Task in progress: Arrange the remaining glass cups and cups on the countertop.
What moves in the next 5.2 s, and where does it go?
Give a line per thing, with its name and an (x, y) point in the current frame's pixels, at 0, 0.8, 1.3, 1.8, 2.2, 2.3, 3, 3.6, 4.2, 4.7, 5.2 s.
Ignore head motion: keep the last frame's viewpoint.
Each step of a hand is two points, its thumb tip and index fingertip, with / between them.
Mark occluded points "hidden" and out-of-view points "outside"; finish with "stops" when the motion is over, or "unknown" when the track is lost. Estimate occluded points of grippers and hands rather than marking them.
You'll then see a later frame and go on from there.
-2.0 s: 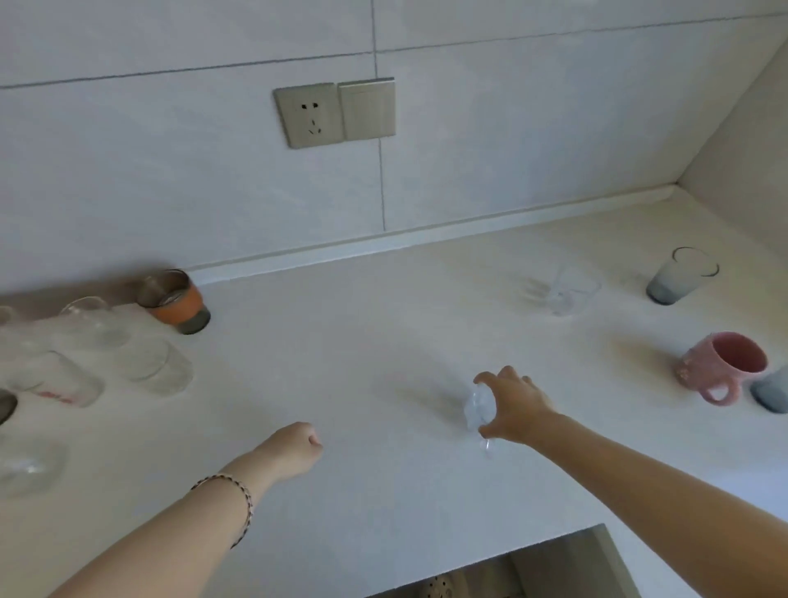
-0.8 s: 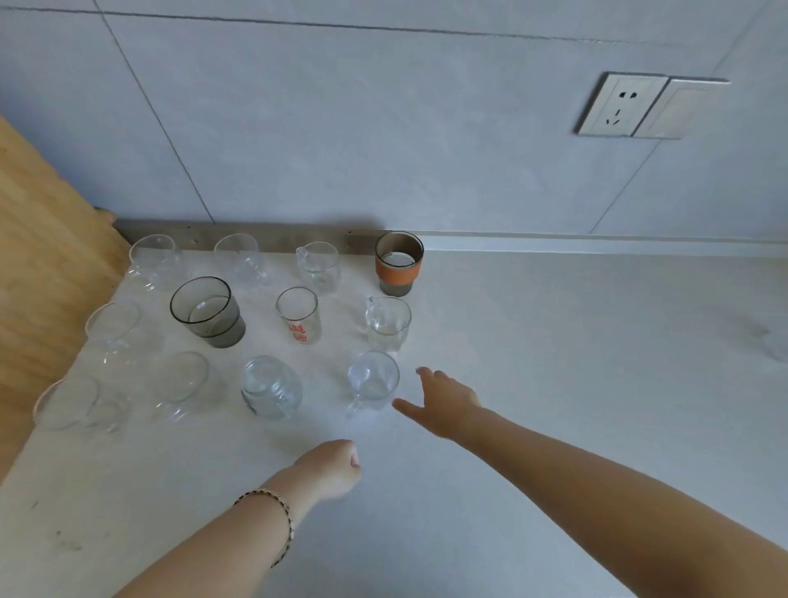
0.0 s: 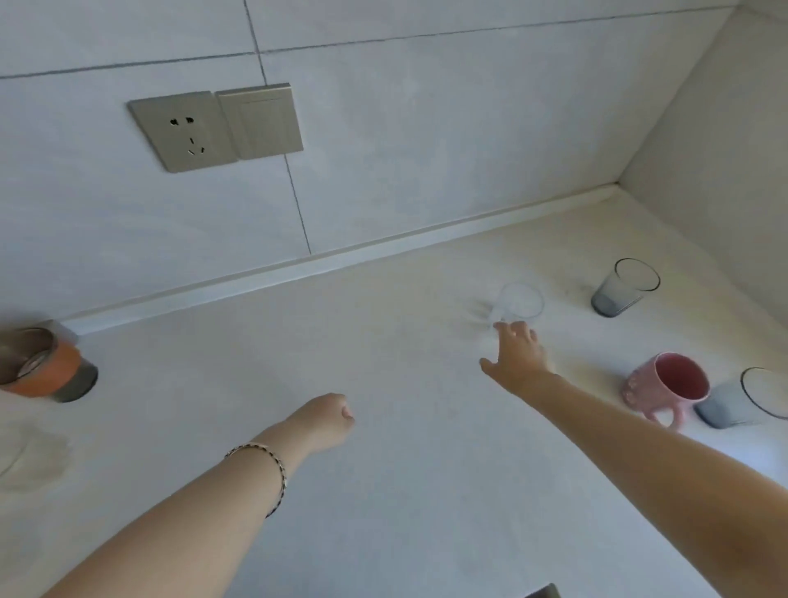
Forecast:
round clear glass cup with handle: (516, 305) (456, 340) (115, 552) outside outside outside outside stops
pink mug: (665, 387) (665, 387) (665, 387) (665, 387) (665, 387) (665, 387) (665, 387) (665, 387) (665, 387) (659, 381) (607, 387)
left hand: (346, 412)/(348, 419) (267, 458)/(273, 463) outside outside outside outside outside outside (457, 425)/(460, 436) (498, 397)/(502, 406) (464, 432)/(470, 442)
right hand: (481, 357)/(497, 323) (440, 358)/(454, 315) outside/(51, 548) outside outside outside outside outside/(417, 588) (655, 454)/(682, 423) (651, 391)/(678, 357) (600, 417)/(603, 355)

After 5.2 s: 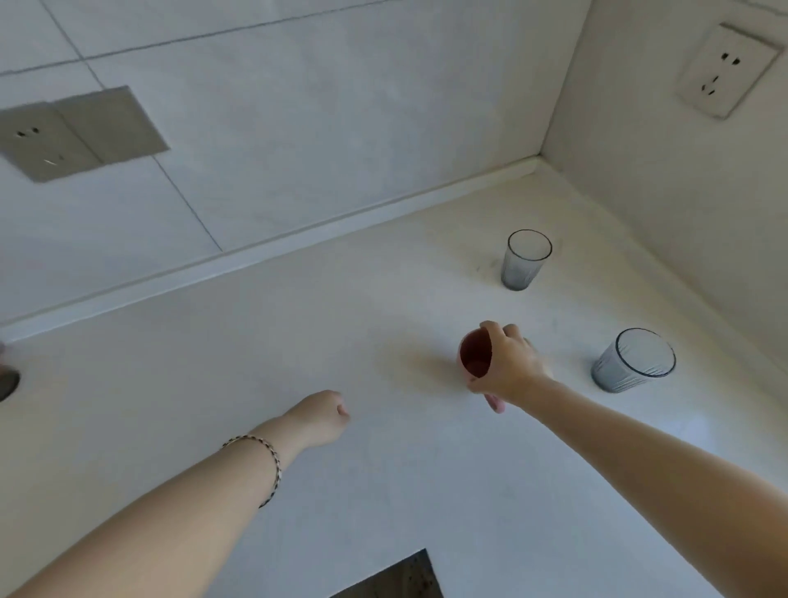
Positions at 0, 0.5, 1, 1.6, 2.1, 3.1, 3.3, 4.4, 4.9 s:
pink mug: (481, 358) (139, 506) outside outside outside stops
ribbed blue-gray tumbler: (632, 360) hidden hidden hidden hidden (619, 365) (620, 361) (72, 523) outside
left hand: (341, 410)/(345, 419) (1, 595)/outside outside outside outside (413, 380)/(412, 390) (414, 385)/(416, 394) outside outside
right hand: (472, 387)/(482, 327) (111, 555)/(133, 454) outside outside outside (609, 362)/(614, 323) (618, 384)/(625, 326) (41, 561)/(51, 485) outside

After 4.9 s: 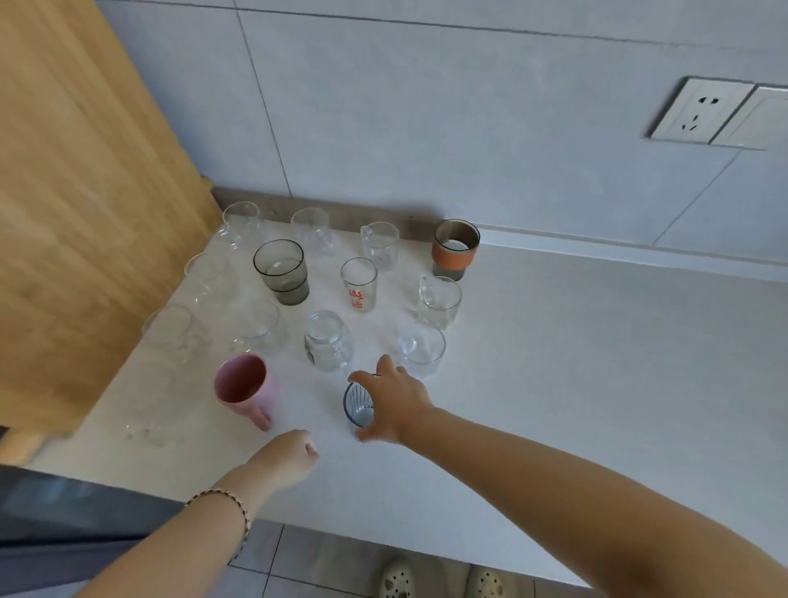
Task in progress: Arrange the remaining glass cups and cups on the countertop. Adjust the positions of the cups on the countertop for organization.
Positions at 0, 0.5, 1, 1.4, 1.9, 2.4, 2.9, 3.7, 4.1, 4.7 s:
ribbed blue-gray tumbler: (363, 403) (332, 407) stops
ribbed blue-gray tumbler: outside outside outside outside outside outside outside (470, 418) (469, 426) (464, 429)
left hand: (311, 447)/(311, 455) (321, 461)/(322, 468) (535, 420)/(542, 430) (783, 445)/outside outside outside outside (486, 434)/(453, 382) (492, 441)/(451, 395) (332, 316)/(332, 314)
right hand: (357, 432)/(349, 373) (381, 426)/(372, 376) (701, 473)/(695, 460) outside outside outside outside (596, 442)/(583, 429) (587, 448)/(574, 433) (470, 339)/(464, 325)

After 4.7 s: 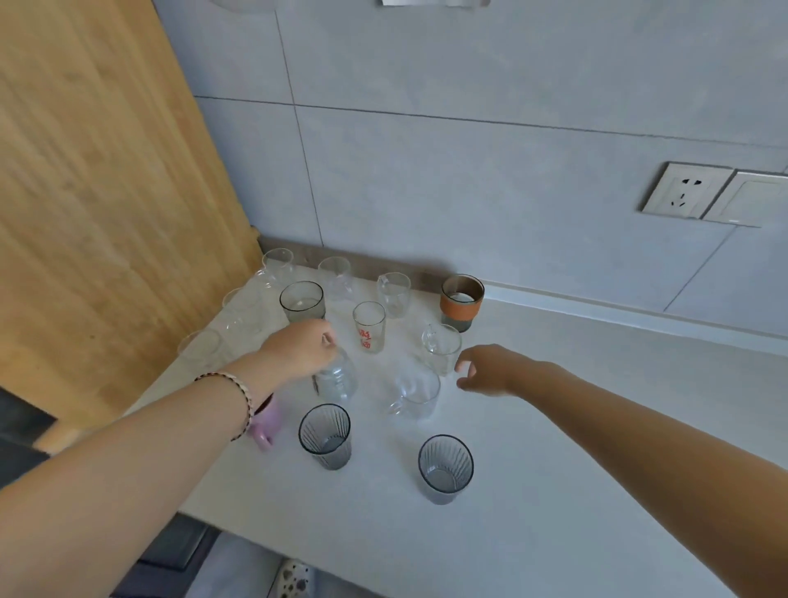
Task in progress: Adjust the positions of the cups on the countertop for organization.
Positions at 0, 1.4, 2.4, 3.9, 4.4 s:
clear glass mug: (394, 293) (394, 293) (394, 293) (385, 284) (379, 278)
smoky glass with orange band: (461, 302) (461, 302) (454, 301) (443, 298) (439, 291)
left hand: (333, 345)/(334, 344) (297, 270)/(287, 248) (375, 285)/(398, 258) (394, 283)/(385, 267) (378, 273)/(365, 255)
right hand: (456, 379)/(455, 367) (306, 273)/(339, 257) (429, 290)/(456, 270) (420, 293)/(460, 275) (414, 294)/(468, 272)

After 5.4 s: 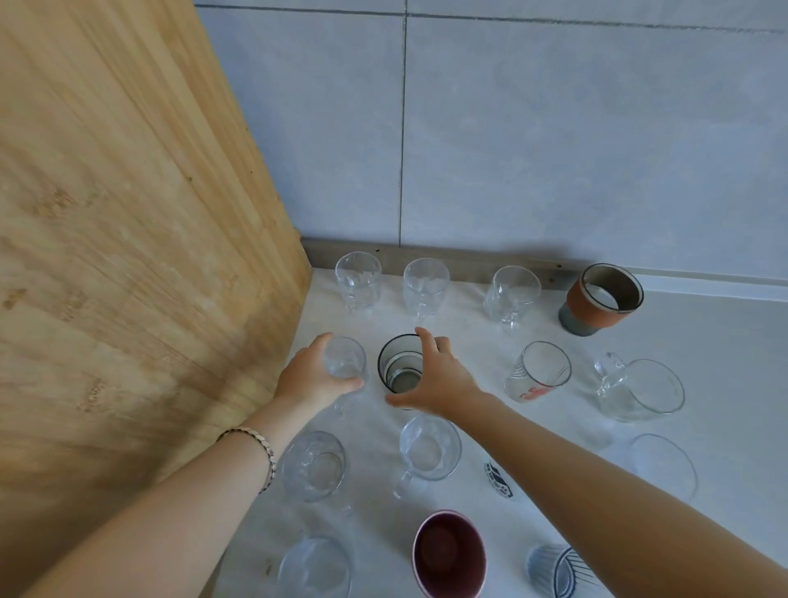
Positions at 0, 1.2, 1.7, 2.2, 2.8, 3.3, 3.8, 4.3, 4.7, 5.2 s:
glass with red lettering: (538, 372) (538, 372) (529, 367) (519, 369) (531, 368) (527, 374) stops
wide clear glass mug: (639, 390) (640, 385) (611, 383) (598, 374) (605, 381) (609, 385) stops
clear glass cup with handle: (314, 466) (314, 466) (314, 466) (314, 466) (314, 466) (314, 466) (319, 445) (337, 440) (327, 440) (327, 440)
clear glass cup with handle: (430, 449) (430, 449) (430, 449) (430, 449) (430, 449) (430, 449) (399, 453) (402, 461) (415, 471) (415, 471)
glass jar mug with black print: (502, 476) (502, 476) (502, 476) (502, 476) (502, 476) (502, 476) (502, 476) (502, 476) (513, 470) (526, 463)
left hand: (363, 379)/(329, 331) (564, 389)/(559, 325) (544, 388)/(539, 340) (536, 390)/(518, 340) (545, 394)/(524, 330) (358, 482)/(331, 405) (322, 477)/(335, 409) (325, 470)/(359, 412) (405, 450)/(406, 397) (551, 490)/(521, 421)
right hand: (385, 400)/(415, 326) (633, 389)/(660, 351) (612, 418)/(589, 348) (583, 397)/(610, 339) (596, 413)/(616, 343) (432, 498)/(432, 410) (386, 496)/(396, 414) (383, 488)/(407, 418) (478, 468)/(485, 430) (643, 515)/(665, 430)

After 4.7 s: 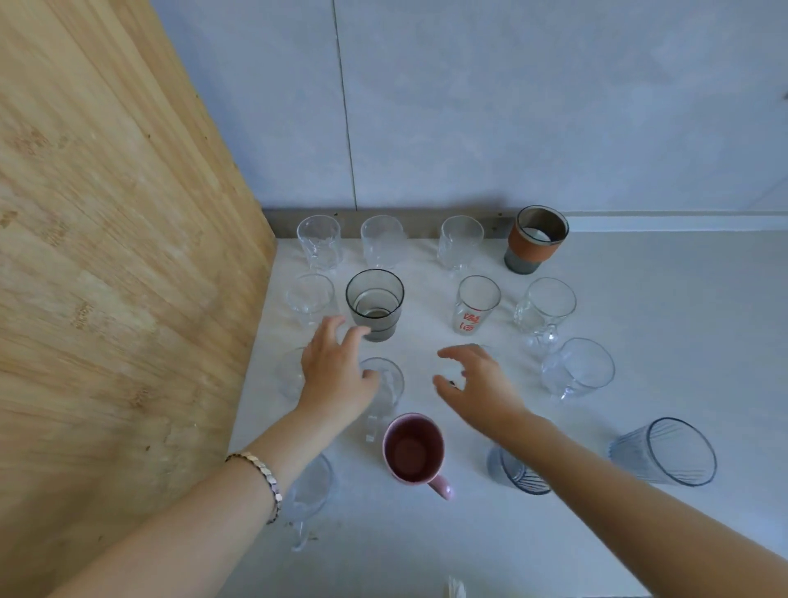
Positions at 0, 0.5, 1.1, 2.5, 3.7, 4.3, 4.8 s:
bluish clear glass mug: (576, 367) (575, 369) (564, 384) (574, 385) stops
pink mug: (414, 449) (414, 449) (414, 449) (414, 449) (381, 482) (384, 494) (384, 494)
ribbed blue-gray tumbler: (520, 469) (520, 469) (520, 469) (520, 469) (520, 469) (520, 469) (527, 453)
left hand: (369, 368)/(366, 326) (496, 388)/(469, 339) (500, 397)/(489, 344) (407, 391)/(383, 349) (327, 494)/(299, 430) (365, 449)/(336, 402) (561, 486)/(518, 417)
right hand: (432, 374)/(437, 346) (571, 400)/(587, 332) (547, 410)/(567, 345) (468, 395)/(479, 337) (361, 520)/(381, 431) (412, 472)/(425, 428) (640, 468)/(660, 403)

